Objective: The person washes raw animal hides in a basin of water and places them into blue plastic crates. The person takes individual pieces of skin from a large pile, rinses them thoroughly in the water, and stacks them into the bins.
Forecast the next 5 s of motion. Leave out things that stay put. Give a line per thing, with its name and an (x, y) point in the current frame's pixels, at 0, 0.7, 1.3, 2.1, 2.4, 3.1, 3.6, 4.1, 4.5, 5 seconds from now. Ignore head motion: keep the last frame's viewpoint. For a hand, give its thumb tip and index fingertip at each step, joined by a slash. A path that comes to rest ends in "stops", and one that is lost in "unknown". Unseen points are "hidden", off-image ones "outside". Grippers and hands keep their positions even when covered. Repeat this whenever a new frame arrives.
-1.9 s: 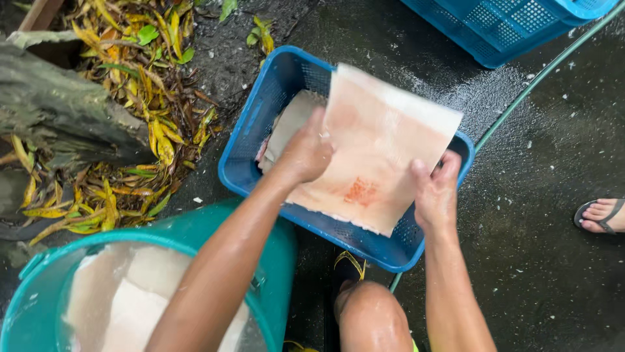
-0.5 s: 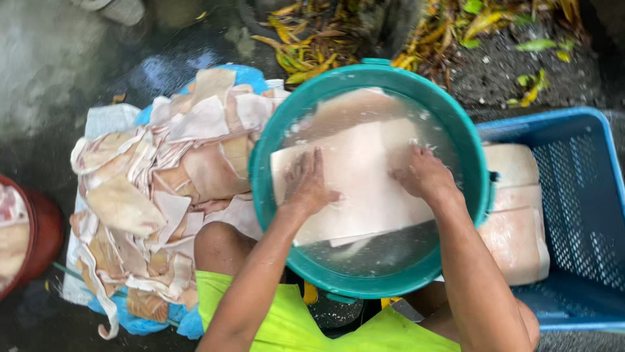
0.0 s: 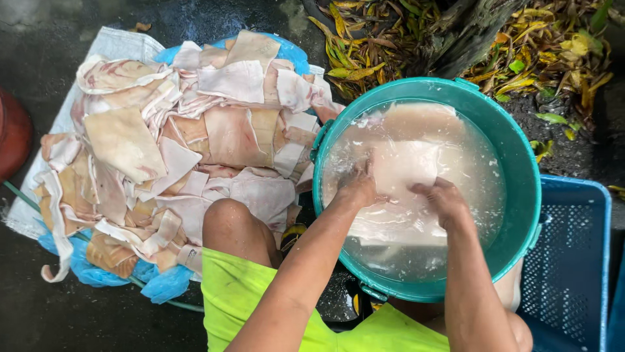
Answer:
large whitish rectangular hide: (398, 191) (385, 212) (383, 241) (394, 251) (402, 245) (384, 250) (392, 255) (385, 254) (437, 228) (411, 187)
tan square hide: hidden (421, 150) (419, 187) (412, 192) (422, 186) (403, 192) (402, 191) (397, 187) (369, 167) hidden
left hand: (391, 203)/(370, 148) (354, 127)/(402, 141) (381, 169)/(382, 168) (370, 163)/(371, 170) (389, 176)/(385, 175) (368, 173)/(371, 172) (366, 168)/(369, 166) (364, 161)/(370, 147) (337, 148)/(348, 134) (374, 145)/(384, 161)
right hand: (411, 189)/(415, 186) (413, 193)/(411, 192) (375, 197)/(377, 173) (378, 185)/(378, 163) (454, 170)/(464, 176) (456, 190)/(451, 185) (441, 216)/(438, 202) (440, 231)/(433, 207) (462, 208)/(474, 189) (370, 217)/(371, 183)

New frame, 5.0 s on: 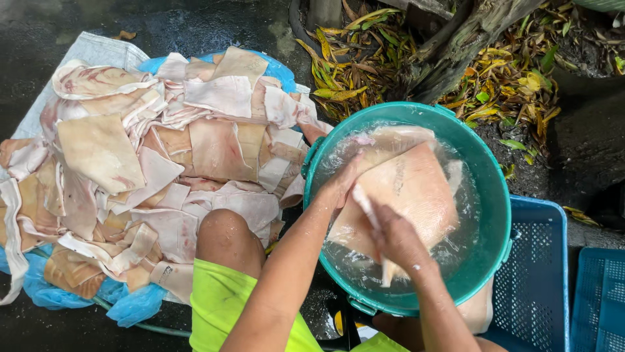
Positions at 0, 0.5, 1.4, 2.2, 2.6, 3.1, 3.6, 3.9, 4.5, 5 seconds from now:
large whitish rectangular hide: (402, 200) (412, 212) (384, 215) (383, 217) (397, 249) hidden hidden hidden hidden hidden
bunch of pinkish-tan hides: hidden hidden hidden (472, 175) (399, 205) (389, 204) (390, 203) (393, 207) (428, 179) (458, 166)
left hand: (366, 161)/(373, 176) (367, 160)/(367, 170) (363, 190)/(346, 171) (360, 183)/(354, 168) (372, 167)/(366, 176) (368, 187)/(349, 164) (373, 183)/(347, 167) (373, 197)/(349, 172) (401, 192)/(407, 150) (405, 174)/(417, 156)
right hand: (368, 229)/(369, 197) (356, 216)/(362, 187) (432, 205)/(437, 204) (500, 182)/(498, 177) (361, 232)/(362, 216) (396, 192)/(416, 180) (389, 192)/(396, 191) (409, 198)/(425, 190) (432, 203)/(450, 190) (457, 190)/(472, 180)

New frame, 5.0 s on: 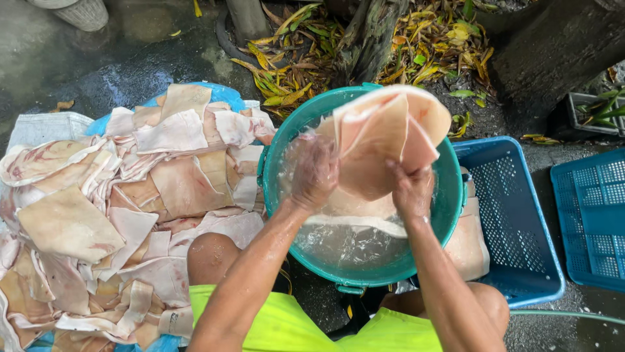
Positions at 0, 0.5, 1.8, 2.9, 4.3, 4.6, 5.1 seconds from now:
bunch of pinkish-tan hides: (386, 137) (402, 134) outside (464, 249) stops
folded hides with orange number stamp: hidden hidden (356, 213) (356, 213) (334, 206) (334, 195) (331, 196)
left hand: (335, 159)/(337, 140) (338, 155)/(338, 143) (533, 135)/(575, 102) (451, 150)/(467, 138) (326, 179)/(331, 179) (303, 162)/(322, 170) (310, 160)/(316, 169)
right hand: (387, 160)/(397, 146) (405, 157)/(418, 145) (568, 198)/(599, 192) (497, 202)/(507, 196) (323, 194)/(325, 172) (316, 211)/(308, 190) (331, 175)/(350, 159)

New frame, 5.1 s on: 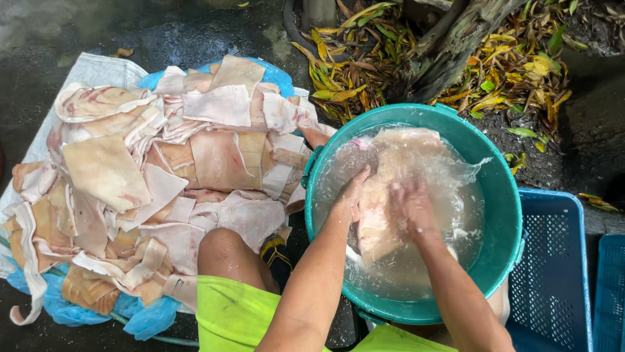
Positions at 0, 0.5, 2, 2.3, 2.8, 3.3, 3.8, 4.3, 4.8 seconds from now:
folded hides with orange number stamp: (383, 210) (384, 216) (375, 208) (374, 212) (387, 227) (390, 219) (400, 223) (393, 223) (394, 220)
left hand: (369, 168)/(368, 177) (369, 185)/(371, 185) (368, 185)/(367, 197) (372, 194)/(371, 195) (389, 216)/(389, 211) (387, 211)/(387, 209) (387, 184)/(392, 204) (375, 172)/(383, 190) (384, 176)/(376, 185)
right hand: (392, 191)/(411, 179) (386, 181)/(385, 171) (370, 215)/(378, 188) (387, 201)/(396, 193) (426, 164)/(437, 159) (499, 158)/(498, 151) (426, 183)/(435, 168) (406, 196)/(420, 193) (373, 216)/(388, 188)

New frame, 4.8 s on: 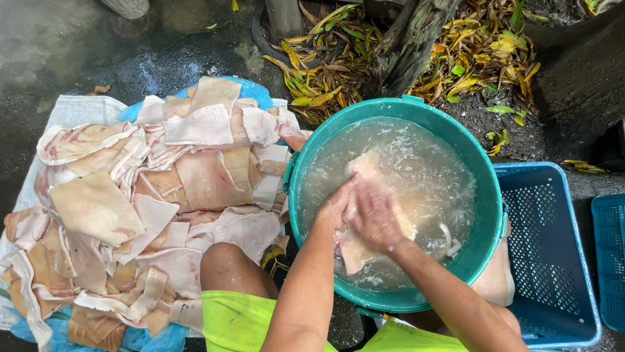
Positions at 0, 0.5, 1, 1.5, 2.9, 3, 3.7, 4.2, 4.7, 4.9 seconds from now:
folded hides with orange number stamp: (373, 210) (370, 202) (393, 177) (442, 167) (429, 190) (455, 194) (522, 296) (492, 269) (493, 276) (493, 276)
left hand: (356, 170)/(354, 180) (361, 181)/(360, 184) (395, 191)/(395, 166) (406, 170)/(419, 143) (397, 177)/(412, 164) (425, 180)/(436, 165) (516, 289)/(527, 285) (501, 263)/(512, 248) (349, 151)/(348, 141) (334, 214)/(328, 170)
right hand: (352, 210)/(364, 180) (346, 219)/(346, 191) (409, 187)/(399, 154) (472, 146)/(452, 141) (439, 213)/(455, 185) (472, 197)/(463, 192) (522, 308)/(531, 308) (507, 289)/(525, 284) (436, 212)/(438, 191) (372, 214)/(378, 170)

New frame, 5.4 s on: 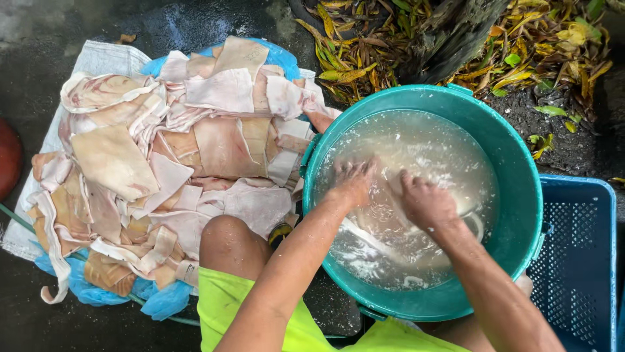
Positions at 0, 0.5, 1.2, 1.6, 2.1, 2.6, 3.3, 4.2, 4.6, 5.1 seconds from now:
stack of folded hide pieces: (400, 205) (412, 159) (416, 181) (405, 185) (391, 198) (395, 202) (400, 211) (379, 220) (396, 216) (396, 211)
rounded pinkish-brown hide: hidden hidden hidden hidden (376, 213) (371, 214) (374, 225) (360, 138) (373, 128) (362, 137)
left hand: (367, 197)/(374, 153) (361, 211)/(376, 196) (351, 183)/(358, 155) (368, 180)/(366, 168) (343, 142)/(349, 141) (347, 150)/(339, 155) (370, 157)/(367, 156) (356, 139)/(358, 129) (373, 126)/(340, 108) (325, 156)/(330, 156)
right hand: (403, 192)/(409, 176) (441, 176)/(442, 169) (367, 214)/(378, 201) (371, 222)/(385, 202) (424, 186)/(435, 159) (446, 217)/(454, 208) (389, 232)/(398, 228) (402, 189)/(427, 171) (392, 206)/(410, 177) (383, 197)/(393, 187)

